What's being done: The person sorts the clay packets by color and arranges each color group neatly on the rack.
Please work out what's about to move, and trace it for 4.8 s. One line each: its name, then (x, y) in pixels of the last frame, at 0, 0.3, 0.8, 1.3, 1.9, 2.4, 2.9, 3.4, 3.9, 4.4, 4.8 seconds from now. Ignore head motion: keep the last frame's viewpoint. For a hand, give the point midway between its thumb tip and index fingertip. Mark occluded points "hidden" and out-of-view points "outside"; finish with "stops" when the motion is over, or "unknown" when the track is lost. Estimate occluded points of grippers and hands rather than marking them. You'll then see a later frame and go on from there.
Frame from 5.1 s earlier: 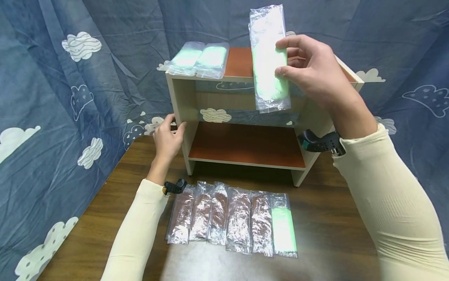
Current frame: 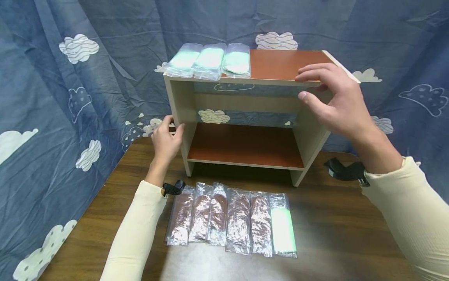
green clay packet: (283, 225) (283, 225) (283, 225) (283, 225) (283, 225) (282, 222) (282, 218) (280, 218) (290, 210) (281, 201) (277, 192)
right hand: (304, 89) (309, 124) (297, 183) (298, 210) (294, 215) (291, 216) (295, 211) (288, 214) (299, 207) (291, 203) (288, 194)

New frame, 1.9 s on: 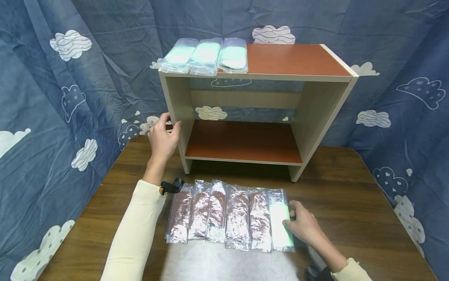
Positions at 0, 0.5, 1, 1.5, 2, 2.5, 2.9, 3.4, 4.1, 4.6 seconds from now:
green clay packet: (281, 220) (281, 218) (281, 215) (279, 214) (289, 206) (280, 198) (276, 189) (278, 163) (284, 101) (276, 60)
right hand: (293, 211) (290, 212) (294, 206) (287, 209) (298, 202) (290, 199) (286, 190) (290, 169) (293, 110) (285, 63)

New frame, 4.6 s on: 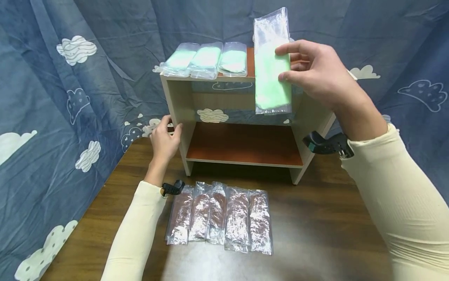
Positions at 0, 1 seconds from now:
green clay packet: (272, 64) (266, 58)
right hand: (283, 66) (278, 49)

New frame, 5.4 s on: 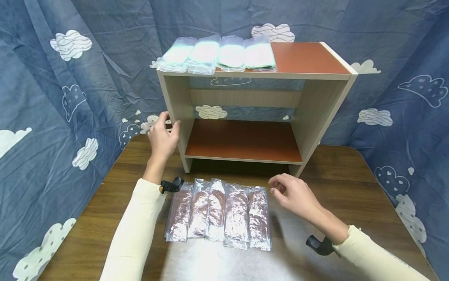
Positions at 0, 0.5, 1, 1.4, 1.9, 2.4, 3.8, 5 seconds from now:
brown clay packet: (259, 219) (259, 219) (259, 218) (267, 213) (264, 213) (266, 213) (278, 179) (304, 92)
right hand: (277, 187) (273, 201) (269, 202) (277, 204) (275, 208) (274, 206) (290, 173) (317, 89)

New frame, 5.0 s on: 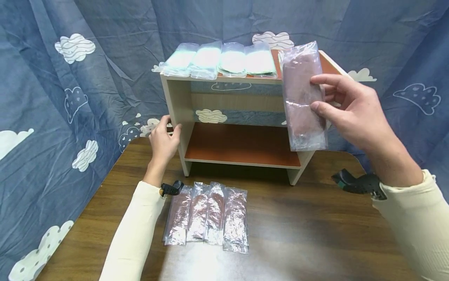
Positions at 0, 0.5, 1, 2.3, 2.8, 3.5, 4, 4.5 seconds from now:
brown clay packet: (304, 98) (312, 63) (294, 76) (226, 139) (219, 141) (202, 143) stops
right hand: (316, 95) (326, 55) (308, 76) (235, 131) (228, 134) (217, 135) (219, 141) (212, 146)

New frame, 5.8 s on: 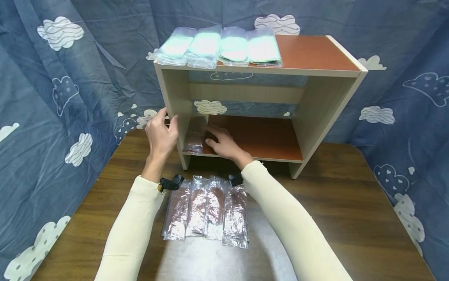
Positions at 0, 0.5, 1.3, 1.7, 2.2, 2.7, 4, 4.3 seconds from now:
brown clay packet: (236, 215) (236, 215) (229, 210) (229, 208) (238, 201) (248, 196) (258, 182) (255, 164)
right hand: (213, 133) (252, 173) (243, 198) (242, 198) (251, 192) (257, 188) (267, 175) (263, 157)

